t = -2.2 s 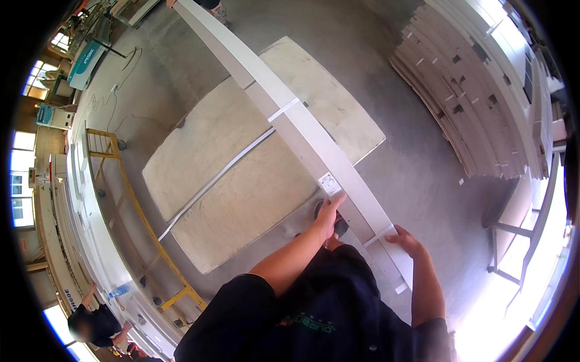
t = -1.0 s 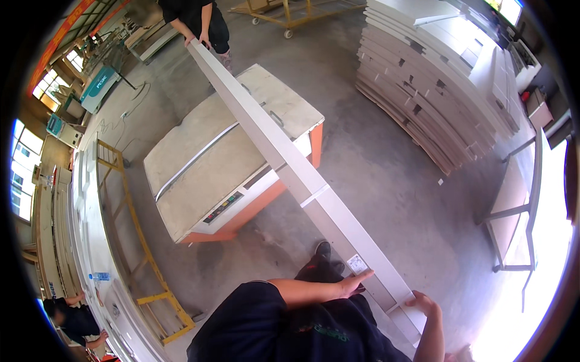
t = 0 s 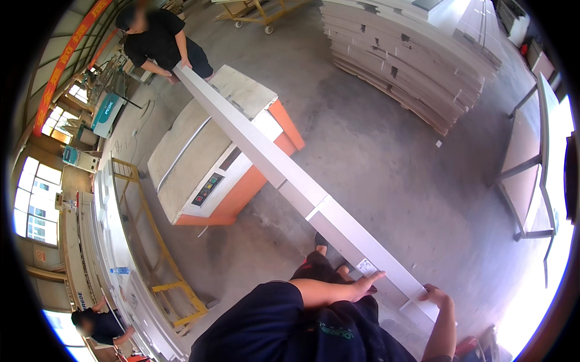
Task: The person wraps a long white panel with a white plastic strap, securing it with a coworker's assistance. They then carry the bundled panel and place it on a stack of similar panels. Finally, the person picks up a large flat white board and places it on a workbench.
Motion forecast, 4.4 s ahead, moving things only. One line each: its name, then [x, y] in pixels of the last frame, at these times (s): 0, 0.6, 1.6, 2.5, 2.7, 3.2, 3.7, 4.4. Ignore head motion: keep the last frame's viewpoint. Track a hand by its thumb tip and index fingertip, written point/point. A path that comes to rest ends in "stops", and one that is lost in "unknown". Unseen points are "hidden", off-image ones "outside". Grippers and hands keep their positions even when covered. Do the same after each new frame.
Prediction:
long strapped bundle of white panels: [292, 178] [331, 220] [314, 190] [313, 192] [315, 190] stops
left hand: [384, 272]/[382, 274] [327, 219]/[335, 221] [363, 232]/[362, 236] stops
right hand: [420, 301]/[421, 289] [415, 300]/[416, 289] [435, 298]/[435, 288] [436, 294]/[433, 288] stops

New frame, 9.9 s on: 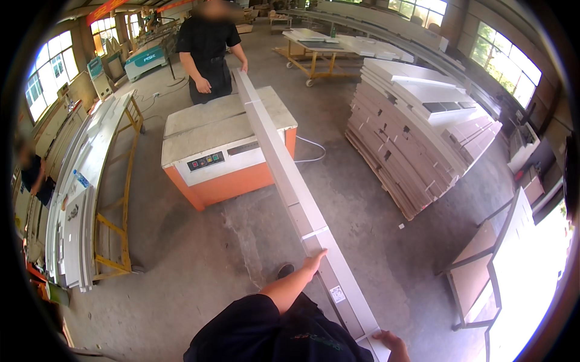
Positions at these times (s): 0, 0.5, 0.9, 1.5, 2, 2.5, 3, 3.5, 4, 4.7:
long strapped bundle of white panels: [299, 203] [299, 202] [301, 203] [299, 203] [299, 203] [299, 203] [298, 204] [293, 210] [295, 208] [304, 221]
left hand: [328, 251]/[322, 257] [326, 251]/[318, 259] [327, 251]/[320, 258] [325, 252]/[318, 259] [325, 252]/[318, 258] [325, 252]/[317, 258] [324, 252]/[316, 258] [316, 258]/[307, 263] [323, 259]/[317, 262] [334, 276]/[321, 284]
right hand: [374, 336]/[372, 334] [373, 336]/[371, 333] [373, 336]/[370, 334] [372, 337]/[369, 334] [371, 338]/[369, 335] [371, 338]/[368, 335] [370, 339]/[367, 336] [359, 343]/[359, 338] [373, 346]/[372, 340] unknown

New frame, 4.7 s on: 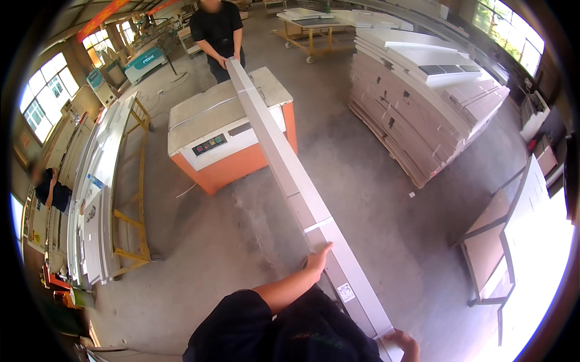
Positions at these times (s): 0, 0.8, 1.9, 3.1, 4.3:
long strapped bundle of white panels: [301, 192] [323, 236] [342, 267] [339, 255] [340, 258]
left hand: [331, 245]/[322, 254] [364, 305]/[364, 310] [373, 318]/[370, 322] stops

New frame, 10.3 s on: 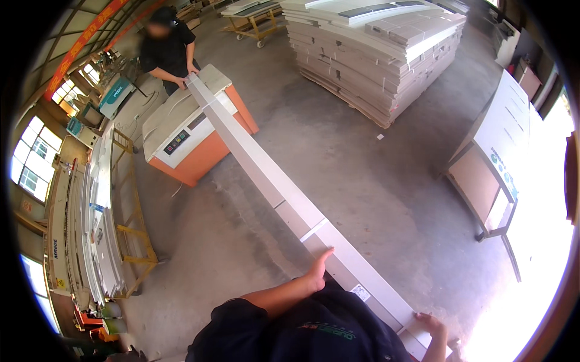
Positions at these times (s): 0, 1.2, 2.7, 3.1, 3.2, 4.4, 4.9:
long strapped bundle of white panels: [288, 202] [280, 200] [406, 14] [403, 1] [406, 2] [447, 9] [456, 16]
left hand: [332, 248]/[339, 252] [319, 240]/[320, 239] [381, 13]/[380, 25] [410, 7]/[410, 16] [414, 8]/[414, 17] [444, 11]/[441, 14] [455, 18]/[452, 21]
right hand: [416, 315]/[416, 316] [390, 285]/[388, 291] [485, 50]/[492, 76] [481, 33]/[488, 50] [482, 32]/[489, 49] [470, 20]/[473, 27] [471, 23]/[473, 28]

